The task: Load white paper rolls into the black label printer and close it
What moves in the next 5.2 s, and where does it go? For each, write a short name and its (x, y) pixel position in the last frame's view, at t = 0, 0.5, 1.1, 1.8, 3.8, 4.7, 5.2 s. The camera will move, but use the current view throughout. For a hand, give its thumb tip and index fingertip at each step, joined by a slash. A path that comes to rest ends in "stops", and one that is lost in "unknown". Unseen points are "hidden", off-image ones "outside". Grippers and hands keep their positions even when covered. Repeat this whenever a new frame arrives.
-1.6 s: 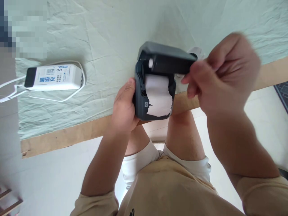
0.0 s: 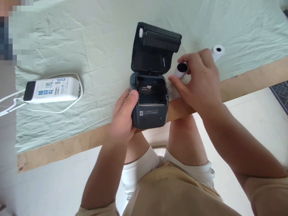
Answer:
white paper roll with wide black core: (180, 72) (176, 78) (178, 77) (176, 76) (149, 101) (153, 115) (155, 117)
left hand: (136, 86)/(145, 91) (135, 88)/(142, 92) (134, 88)/(141, 95) (137, 86)/(146, 89) (152, 104)/(141, 87) (148, 95)/(145, 87) (148, 96)/(145, 89)
right hand: (170, 80)/(177, 66) (176, 84)/(171, 71) (176, 86)/(173, 70) (172, 89)/(169, 71) (178, 73)/(186, 29) (156, 101)/(154, 75) (157, 101)/(155, 75)

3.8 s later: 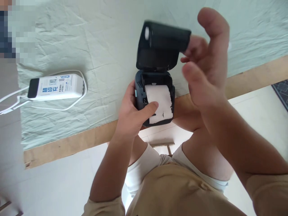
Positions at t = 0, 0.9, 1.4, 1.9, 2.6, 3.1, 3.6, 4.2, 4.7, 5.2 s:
white paper roll with narrow core: (220, 51) (220, 51) (220, 51) (220, 51) (220, 51) (220, 51) (220, 51) (220, 51) (216, 55) (187, 88)
white paper roll with wide black core: (158, 96) (161, 111) (162, 111) (160, 109) (154, 92) (158, 94) (206, 48) (187, 63) stops
left hand: (158, 100)/(147, 83) (155, 90)/(151, 83) (155, 92)/(151, 85) (136, 80)/(144, 87) (134, 79)/(144, 84) (145, 85)/(148, 86) (137, 86)/(144, 82) (141, 85)/(148, 83) (142, 84)/(146, 82) (151, 83)/(149, 84)
right hand: (187, 67)/(197, 21) (161, 97)/(160, 71) (163, 97)/(161, 71) (160, 94)/(158, 71) (177, 60)/(187, 49) (160, 95)/(152, 90) (192, 54)/(194, 54) (199, 60)/(204, 45) (208, 63)/(212, 41) (176, 86)/(178, 71)

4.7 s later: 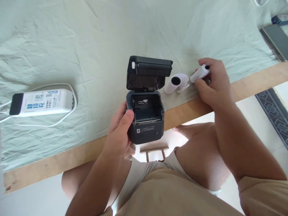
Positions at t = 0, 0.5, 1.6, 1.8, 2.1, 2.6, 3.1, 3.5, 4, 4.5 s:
white paper roll with narrow core: (200, 73) (172, 111) (150, 116) (150, 129) (149, 131) (149, 128) (147, 131) (145, 111) (226, 65) (199, 71)
left hand: (132, 106)/(137, 99) (140, 107)/(140, 103) (153, 125)/(137, 97) (151, 122)/(136, 98) (142, 115)/(137, 101) (122, 103)/(134, 101) (127, 103)/(132, 110) (125, 103)/(136, 106) (130, 105)/(136, 101) (133, 103)/(137, 105)
right hand: (194, 79)/(196, 62) (163, 109)/(163, 98) (166, 106)/(171, 83) (168, 111)/(170, 101) (154, 112)/(175, 115) (151, 111)/(171, 113) (152, 122)/(173, 116) (153, 101)/(156, 103) (175, 92)/(172, 77) (192, 77)/(197, 59)

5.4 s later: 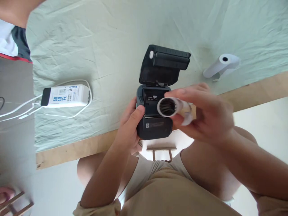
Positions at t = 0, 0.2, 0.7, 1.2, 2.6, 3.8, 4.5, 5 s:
white paper roll with wide black core: (175, 107) (159, 100) (158, 109) (159, 125) (156, 124) (159, 106) (193, 74) (188, 76)
left hand: (145, 100)/(146, 98) (147, 99)/(147, 98) (163, 117)/(141, 88) (158, 112)/(144, 90) (134, 96)/(143, 102) (141, 97)/(147, 99) (134, 98)/(144, 97) (135, 95)/(145, 95)
right hand: (173, 108)/(171, 99) (166, 100)/(165, 104) (177, 112)/(178, 109) (171, 106)/(167, 86) (161, 118)/(157, 86) (170, 105)/(159, 93) (183, 83)/(185, 69) (205, 69)/(215, 52)

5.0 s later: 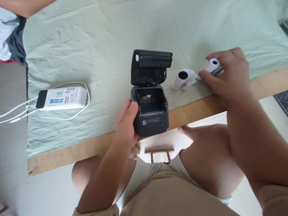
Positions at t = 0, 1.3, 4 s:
white paper roll with narrow core: (209, 68) (150, 104) (156, 122)
left hand: (133, 97)/(142, 97) (140, 99)/(144, 99) (132, 96)/(144, 103)
right hand: (197, 73)/(205, 58) (162, 100)/(161, 109) (159, 119)/(179, 111)

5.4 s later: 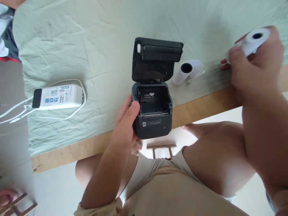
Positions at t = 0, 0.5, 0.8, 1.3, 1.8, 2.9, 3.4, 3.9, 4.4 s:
white paper roll with narrow core: (248, 44) (223, 54) stops
white paper roll with wide black core: (183, 73) (183, 73) (187, 71) (187, 78) (186, 83) (161, 106) (151, 103) (153, 104) (154, 106)
left hand: (134, 97)/(145, 100) (139, 95)/(147, 92) (138, 95)/(146, 94) (140, 95)/(145, 96) (139, 96)/(145, 98) (148, 102)/(146, 92) (145, 102)/(147, 93) (145, 101)/(146, 96) (150, 106)/(143, 96)
right hand: (232, 47)/(234, 44) (193, 74)/(200, 43) (173, 80)/(179, 57) (183, 87)/(180, 67) (178, 90)/(176, 76) (167, 109)/(169, 105) (163, 101)/(163, 108) (156, 120)/(157, 124) (164, 117)/(164, 124)

